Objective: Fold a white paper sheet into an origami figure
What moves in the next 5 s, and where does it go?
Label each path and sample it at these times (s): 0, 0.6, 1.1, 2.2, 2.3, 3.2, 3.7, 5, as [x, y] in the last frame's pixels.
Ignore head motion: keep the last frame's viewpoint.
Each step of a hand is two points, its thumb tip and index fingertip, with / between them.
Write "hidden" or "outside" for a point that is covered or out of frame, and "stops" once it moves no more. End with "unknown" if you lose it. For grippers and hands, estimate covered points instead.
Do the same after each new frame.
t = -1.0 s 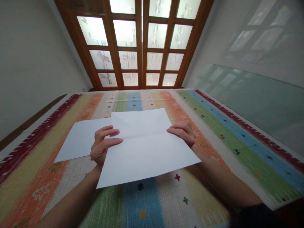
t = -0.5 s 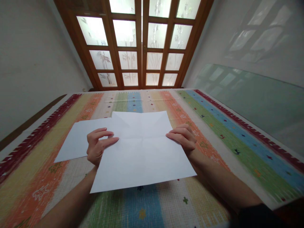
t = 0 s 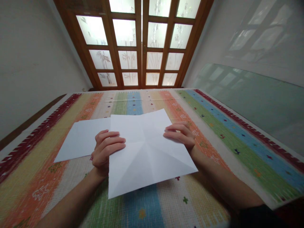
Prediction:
creased white square paper sheet: [145, 144] [145, 125] [148, 134] [139, 139] [140, 138] [136, 134] [139, 136] [140, 134]
left hand: [117, 150]/[124, 148] [124, 137]/[122, 139] [132, 142]/[130, 140] [121, 133]/[124, 129] [118, 131]/[125, 128] [125, 134]/[115, 124] [125, 134]/[115, 124] [137, 147]/[132, 137]
right hand: [170, 137]/[164, 136] [167, 128]/[166, 130] [167, 122]/[167, 120] [164, 136]/[159, 134] [164, 136]/[159, 133] [151, 148]/[149, 132] [157, 134]/[158, 127] [149, 146]/[148, 133]

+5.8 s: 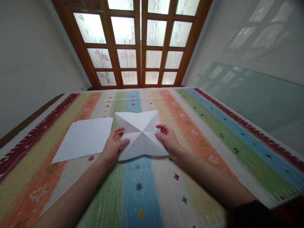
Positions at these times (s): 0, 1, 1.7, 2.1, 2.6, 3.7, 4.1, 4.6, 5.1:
creased white square paper sheet: [141, 134] [143, 133] [140, 133] [138, 133] [140, 132] [144, 143] [145, 145] [144, 147] [136, 138]
left hand: [131, 140]/[123, 130] [127, 137]/[121, 130] [126, 137]/[119, 130] [127, 136]/[120, 132] [134, 144]/[126, 129] [121, 133]/[116, 122] [121, 133]/[117, 131] [126, 138]/[120, 132] [117, 132]/[110, 128]
right hand: [155, 134]/[158, 128] [158, 130]/[160, 126] [154, 134]/[156, 127] [149, 145]/[149, 132] [153, 136]/[153, 129] [158, 132]/[156, 121] [157, 132]/[156, 121] [155, 133]/[155, 124] [153, 139]/[155, 132]

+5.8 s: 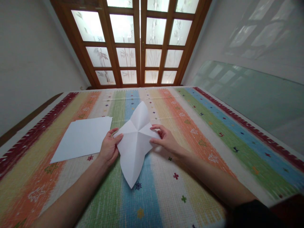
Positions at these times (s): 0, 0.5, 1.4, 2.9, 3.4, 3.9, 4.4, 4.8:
creased white square paper sheet: [136, 137] [133, 135] [143, 135] [143, 141] [142, 144] [141, 144] [141, 139] [142, 134]
left hand: [123, 135]/[117, 130] [115, 130]/[108, 122] [124, 143]/[126, 128] [138, 147]/[134, 135] [136, 143]/[137, 137] [135, 143]/[138, 141] [129, 141]/[134, 139] [126, 135]/[112, 121]
right hand: [150, 141]/[151, 130] [152, 137]/[153, 129] [163, 124]/[166, 108] [149, 140]/[148, 132] [148, 141]/[144, 139] [149, 141]/[145, 141] [153, 135]/[151, 128] [156, 136]/[154, 123]

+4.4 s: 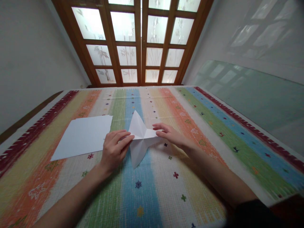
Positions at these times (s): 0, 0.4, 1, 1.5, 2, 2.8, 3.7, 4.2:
left hand: [129, 140]/[134, 137] [127, 133]/[113, 120] [128, 136]/[124, 128] [127, 135]/[120, 130] [127, 135]/[120, 131] [125, 134]/[120, 130] [127, 136]/[121, 130] [125, 134]/[119, 129]
right hand: [154, 134]/[152, 127] [157, 135]/[155, 122] [158, 134]/[155, 124] [157, 131]/[157, 122] [157, 130]/[158, 122] [158, 129]/[160, 120] [157, 128]/[160, 121] [156, 132]/[157, 121]

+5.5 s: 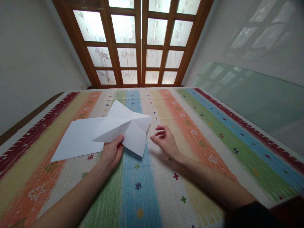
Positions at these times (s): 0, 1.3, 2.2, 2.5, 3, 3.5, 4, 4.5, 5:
creased white square paper sheet: [127, 126] [139, 129] [142, 134] [142, 138] [139, 136] [132, 135] [132, 126] [139, 134] [140, 133]
left hand: [123, 135]/[115, 125] [115, 132]/[117, 129] [121, 133]/[120, 131] [124, 135]/[123, 132] [121, 134]/[118, 126] [111, 125]/[104, 122] [130, 155]/[125, 149] [138, 156]/[139, 153] [138, 154]/[135, 157]
right hand: [150, 136]/[157, 130] [152, 139]/[155, 126] [160, 127]/[163, 122] [156, 134]/[158, 126] [156, 132]/[158, 124] [154, 133]/[156, 120] [152, 140]/[157, 126] [152, 147]/[149, 148] [149, 150]/[153, 151]

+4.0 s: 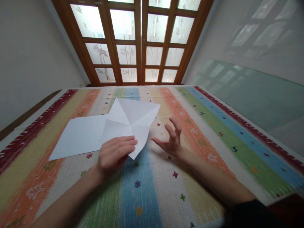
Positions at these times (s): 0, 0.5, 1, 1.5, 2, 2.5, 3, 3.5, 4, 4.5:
creased white square paper sheet: [131, 124] [139, 132] stops
left hand: [129, 153]/[124, 148] [138, 155]/[138, 152] [137, 153]/[134, 155] [142, 151]/[141, 141] [149, 167]/[146, 144] [150, 168]/[146, 143] [150, 169]/[148, 145] [147, 170]/[144, 144] [136, 171]/[136, 145] [135, 169]/[134, 145]
right hand: [151, 139]/[156, 124] [151, 145]/[148, 147] [148, 149]/[153, 150] [148, 140]/[151, 142] [148, 140]/[151, 142] [148, 140]/[151, 141] [153, 141]/[156, 141] [152, 174]/[151, 148] [142, 181]/[140, 146] [157, 159]/[154, 142]

